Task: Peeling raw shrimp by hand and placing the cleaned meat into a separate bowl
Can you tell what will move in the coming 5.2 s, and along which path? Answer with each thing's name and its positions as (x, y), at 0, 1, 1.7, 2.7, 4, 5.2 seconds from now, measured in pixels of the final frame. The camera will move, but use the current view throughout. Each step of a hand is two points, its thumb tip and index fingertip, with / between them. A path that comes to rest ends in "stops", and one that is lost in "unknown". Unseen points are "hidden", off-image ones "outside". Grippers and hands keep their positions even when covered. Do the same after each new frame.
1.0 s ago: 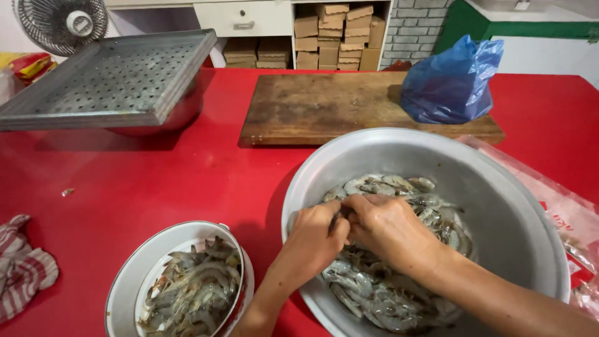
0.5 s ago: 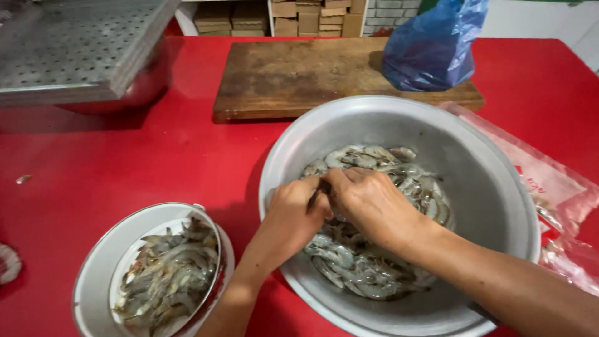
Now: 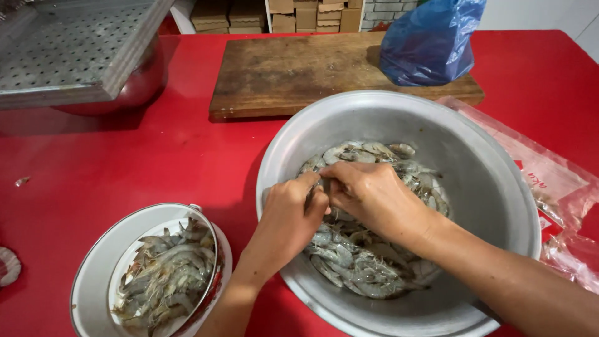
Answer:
raw grey shrimp: (319, 186) (324, 176) (323, 178) (320, 181) (324, 184) (332, 187)
left hand: (323, 189)/(319, 202) (342, 182)/(313, 168) (328, 192)/(319, 191) (320, 188)/(315, 195) (324, 190)/(319, 201) (322, 191)/(326, 190)
right hand: (332, 189)/(327, 180) (338, 176)/(335, 162) (333, 181)/(332, 169) (333, 183)/(335, 184) (329, 190)/(326, 177) (344, 180)/(337, 172)

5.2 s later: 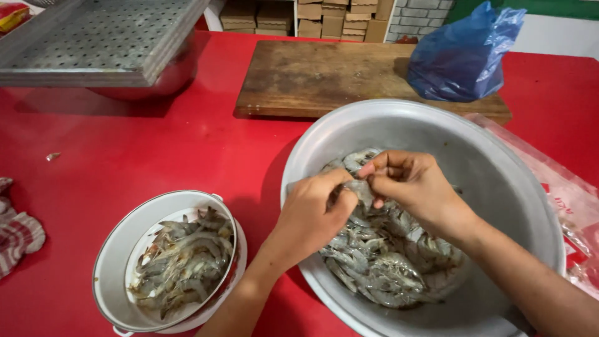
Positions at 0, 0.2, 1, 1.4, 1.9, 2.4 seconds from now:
raw grey shrimp: (358, 190) (358, 183) (361, 172) (358, 173) (353, 171) (343, 176)
left hand: (350, 193)/(353, 193) (346, 188)/(350, 195) (349, 184)/(344, 199) (339, 182)/(341, 195) (336, 180)/(342, 188) (332, 183)/(329, 196)
right hand: (370, 184)/(364, 177) (374, 172)/(366, 171) (358, 179)/(352, 171) (363, 180)/(359, 172) (375, 180)/(372, 175) (366, 166)/(366, 173)

